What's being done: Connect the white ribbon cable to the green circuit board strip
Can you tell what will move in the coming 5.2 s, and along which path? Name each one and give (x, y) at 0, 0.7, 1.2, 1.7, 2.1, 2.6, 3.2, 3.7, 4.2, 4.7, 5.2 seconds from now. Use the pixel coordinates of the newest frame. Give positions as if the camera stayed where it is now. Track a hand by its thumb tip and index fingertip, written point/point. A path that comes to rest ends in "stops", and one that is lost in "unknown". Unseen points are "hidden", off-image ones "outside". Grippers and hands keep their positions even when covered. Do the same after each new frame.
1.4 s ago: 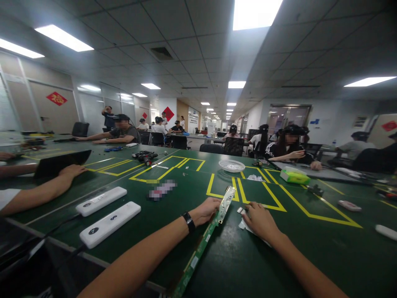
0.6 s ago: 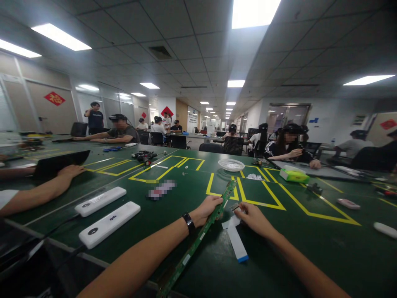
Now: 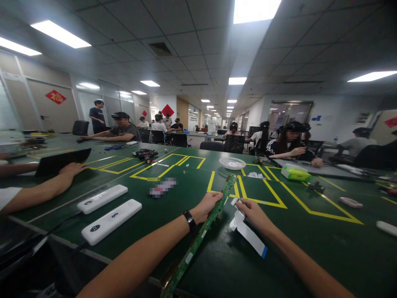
long green circuit board strip: (209, 223) (207, 227) (207, 227) (211, 231) (212, 231) (211, 231) (213, 231) (229, 211) (244, 200) (256, 197) (256, 197)
white ribbon cable with blue end: (246, 233) (243, 239) (242, 239) (251, 236) (250, 236) (252, 237) (251, 238) (263, 224) (270, 224) (275, 225) (275, 225)
left hand: (226, 194)/(226, 199) (226, 194)/(224, 200) (227, 195)/(224, 202) (230, 197)/(230, 206) (229, 196)/(230, 204) (228, 196)/(229, 203) (231, 199)/(231, 206) (221, 191)/(220, 188) (230, 211)/(233, 204) (238, 229)/(243, 222) (238, 229)/(243, 224)
right hand: (236, 202)/(234, 209) (233, 205)/(236, 215) (232, 206)/(234, 216) (232, 206)/(234, 215) (233, 204)/(234, 213) (233, 205)/(234, 213) (232, 206)/(235, 216) (251, 197)/(250, 207) (260, 204)/(259, 199) (265, 202)/(265, 201) (264, 204)/(264, 199)

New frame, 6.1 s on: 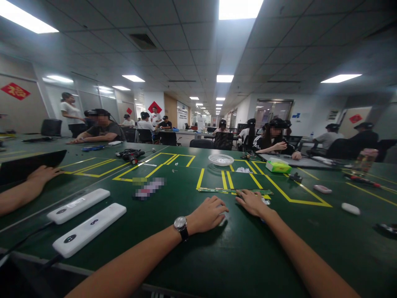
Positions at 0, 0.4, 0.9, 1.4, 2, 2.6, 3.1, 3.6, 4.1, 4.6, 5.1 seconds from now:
long green circuit board strip: (234, 191) (219, 208) (215, 222) (215, 224) (208, 221) (209, 221) (202, 220) (202, 220) (202, 220) (199, 222) (197, 225)
white ribbon cable with blue end: (266, 199) (266, 199) (266, 199) (266, 199) (266, 199) (266, 199) (259, 220) (234, 221) (235, 222) (232, 229) (228, 234)
left hand: (225, 216)/(230, 212) (219, 209)/(219, 200) (220, 213)/(220, 200) (220, 213)/(222, 200) (214, 208)/(218, 196) (215, 207)/(218, 194) (217, 197)/(219, 196) (216, 194)/(217, 198) (215, 193)/(216, 198) stops
right hand: (237, 197)/(236, 191) (229, 207)/(223, 202) (227, 208)/(223, 203) (224, 211)/(221, 204) (220, 215)/(215, 203) (224, 208)/(218, 197) (243, 201)/(248, 200) (229, 207)/(225, 205) (229, 208)/(229, 206) (223, 199)/(226, 205) (218, 202)/(222, 212)

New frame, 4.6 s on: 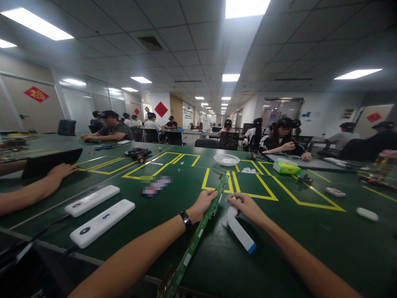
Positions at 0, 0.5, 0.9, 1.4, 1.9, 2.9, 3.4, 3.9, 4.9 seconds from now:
long green circuit board strip: (204, 221) (203, 224) (203, 223) (205, 227) (208, 227) (237, 198) (245, 193) (245, 192) (216, 218)
white ribbon cable with blue end: (239, 229) (235, 234) (234, 234) (244, 233) (243, 232) (260, 216) (263, 216) (264, 211) (264, 211)
left hand: (221, 191)/(221, 197) (220, 191)/(220, 199) (221, 191)/(220, 199) (224, 196)/(224, 204) (226, 197)/(226, 205) (215, 189)/(216, 186) (223, 203)/(226, 196) (229, 216)/(232, 208) (225, 211)/(224, 201)
right hand: (229, 199)/(232, 205) (224, 202)/(228, 213) (224, 202)/(227, 212) (224, 203)/(226, 212) (225, 203)/(225, 212) (256, 196)/(259, 200) (256, 197)/(257, 195) (256, 198)/(256, 193) (233, 208)/(228, 203)

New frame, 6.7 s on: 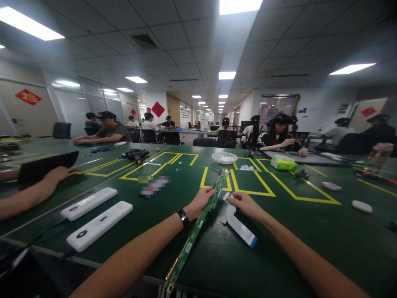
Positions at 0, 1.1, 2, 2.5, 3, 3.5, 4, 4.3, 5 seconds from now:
long green circuit board strip: (202, 218) (203, 219) (206, 224) (208, 225) (232, 195) (238, 192) (238, 192) (238, 192) (242, 189)
white ribbon cable with blue end: (239, 226) (237, 225) (245, 222) (246, 222) (258, 209) stops
left hand: (219, 190)/(220, 193) (219, 190)/(221, 194) (223, 194)/(225, 197) (223, 195)/(225, 200) (207, 183)/(208, 182) (225, 206)/(228, 200) (228, 212)/(230, 207) stops
right hand: (226, 198)/(231, 204) (225, 196)/(226, 205) (225, 198)/(228, 205) (226, 198)/(229, 207) (252, 187)/(253, 197) (250, 195)/(251, 192) (251, 195)/(250, 190) (250, 196)/(247, 193) (254, 198)/(250, 188)

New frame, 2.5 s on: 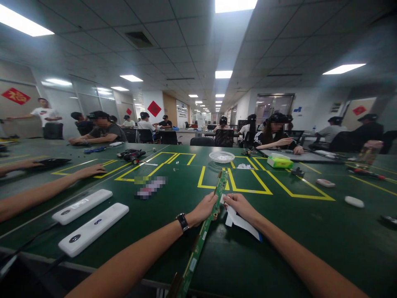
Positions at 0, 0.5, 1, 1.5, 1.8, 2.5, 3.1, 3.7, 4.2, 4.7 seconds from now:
long green circuit board strip: (206, 224) (229, 195) (235, 191) (235, 191) (235, 191) (239, 188) (230, 194) (217, 218) stops
white ribbon cable with blue end: (241, 223) (254, 208) stops
left hand: (221, 194)/(223, 200) (204, 182)/(205, 182) (223, 205)/(225, 200) (225, 211)/(228, 206) (225, 212)/(228, 207) (225, 212)/(228, 206) (222, 206)/(223, 198) (222, 209)/(221, 197) (222, 211)/(224, 197) (221, 208)/(224, 196)
right hand: (223, 197)/(226, 206) (249, 186)/(250, 195) (247, 194)/(248, 190) (248, 194)/(247, 188) (247, 194)/(244, 192) (251, 197)/(248, 187) (239, 195)/(238, 193) (223, 205)/(221, 199) stops

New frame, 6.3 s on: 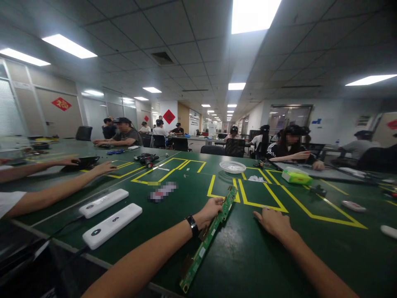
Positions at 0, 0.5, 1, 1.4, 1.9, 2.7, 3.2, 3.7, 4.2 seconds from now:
long green circuit board strip: (216, 223) (212, 227) (213, 225) (210, 228) (210, 230) (211, 231) (212, 236) (217, 235) (240, 204)
white ribbon cable with blue end: hidden (250, 228) (261, 234) (249, 242) (244, 242) (244, 242) (250, 240) (256, 241) (267, 225)
left hand: (224, 213)/(231, 202) (227, 203)/(229, 205) (226, 201)/(225, 208) (227, 200)/(226, 207) (228, 199)/(227, 207) (228, 199)/(228, 206) (231, 204)/(231, 212) (232, 206)/(234, 212) (217, 194)/(218, 191)
right hand: (255, 212)/(262, 213) (249, 216)/(245, 211) (250, 214)/(250, 213) (232, 211)/(236, 217) (231, 210)/(235, 220) (232, 210)/(233, 219) (232, 211)/(232, 221) (234, 210)/(236, 221) (263, 203)/(265, 208)

